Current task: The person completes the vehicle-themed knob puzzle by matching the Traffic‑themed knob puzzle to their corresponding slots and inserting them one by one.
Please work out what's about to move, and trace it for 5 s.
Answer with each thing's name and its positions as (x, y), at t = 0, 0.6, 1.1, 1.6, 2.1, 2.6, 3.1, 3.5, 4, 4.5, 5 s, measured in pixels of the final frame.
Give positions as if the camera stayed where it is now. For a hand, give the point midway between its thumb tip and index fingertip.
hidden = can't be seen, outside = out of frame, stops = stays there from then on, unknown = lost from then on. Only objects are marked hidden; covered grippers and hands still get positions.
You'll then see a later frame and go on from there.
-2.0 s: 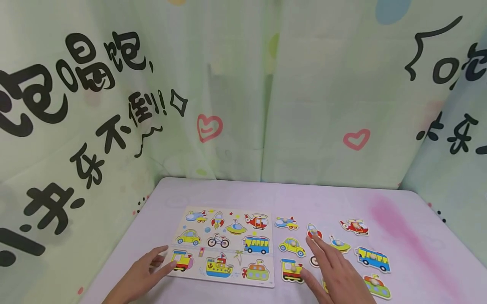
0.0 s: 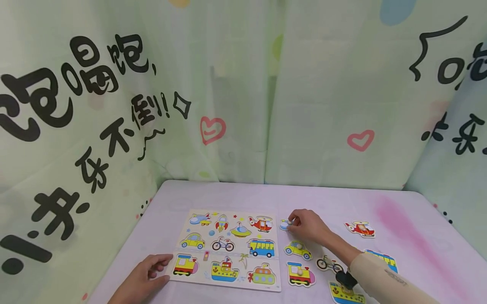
blue and yellow airplane puzzle piece: (288, 225) (288, 225) (281, 219) (249, 223) (217, 225) (204, 219) (198, 218) stops
right hand: (294, 224) (294, 222) (286, 217) (256, 221) (226, 222) (213, 215) (208, 213) (208, 214) (207, 215) (206, 215) (208, 211)

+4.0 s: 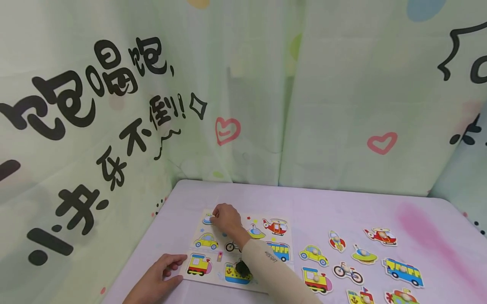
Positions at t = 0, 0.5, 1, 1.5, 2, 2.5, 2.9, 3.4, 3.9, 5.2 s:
right hand: (220, 216) (219, 216) (221, 212) (226, 216) (232, 228) (250, 228) (268, 233) (294, 230) (319, 233) (337, 238)

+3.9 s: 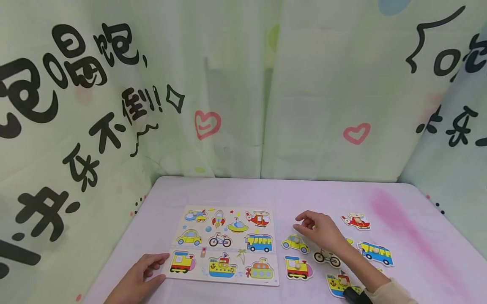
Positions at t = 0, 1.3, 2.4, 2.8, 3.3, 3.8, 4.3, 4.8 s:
rocket puzzle piece: hidden (316, 227) (316, 228) (316, 224) (307, 222) (291, 223) (270, 225) (252, 229)
right hand: (300, 222) (317, 226) (319, 225) (318, 222) (309, 220) (293, 220) (274, 221) (257, 226)

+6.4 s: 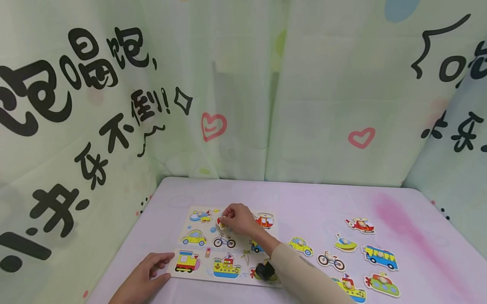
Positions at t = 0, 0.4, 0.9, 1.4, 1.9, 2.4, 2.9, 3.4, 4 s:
right hand: (229, 217) (228, 217) (228, 217) (229, 217) (235, 218) (245, 218) (251, 225) (260, 239) (279, 241)

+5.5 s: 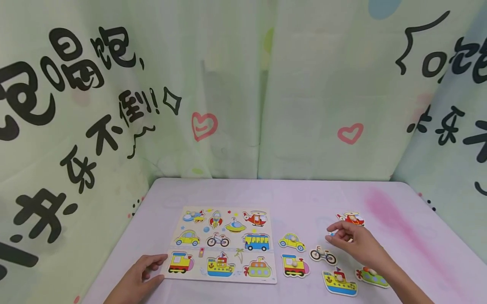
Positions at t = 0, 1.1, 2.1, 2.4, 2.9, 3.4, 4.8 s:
yellow flying saucer puzzle piece: hidden (336, 237) (337, 235) (341, 233) (332, 230) (314, 227) (263, 227)
right hand: (330, 234) (336, 235) (339, 231) (342, 230) (334, 227) (316, 223) (266, 223)

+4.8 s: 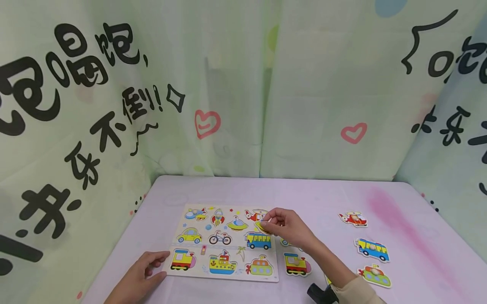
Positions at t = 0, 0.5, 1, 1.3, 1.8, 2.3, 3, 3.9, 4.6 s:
yellow flying saucer puzzle piece: (266, 225) (252, 229) (238, 227) (238, 227) stops
right hand: (269, 222) (257, 226) (248, 225) (243, 224) (240, 223) (241, 222) (240, 220) (247, 230) (259, 235)

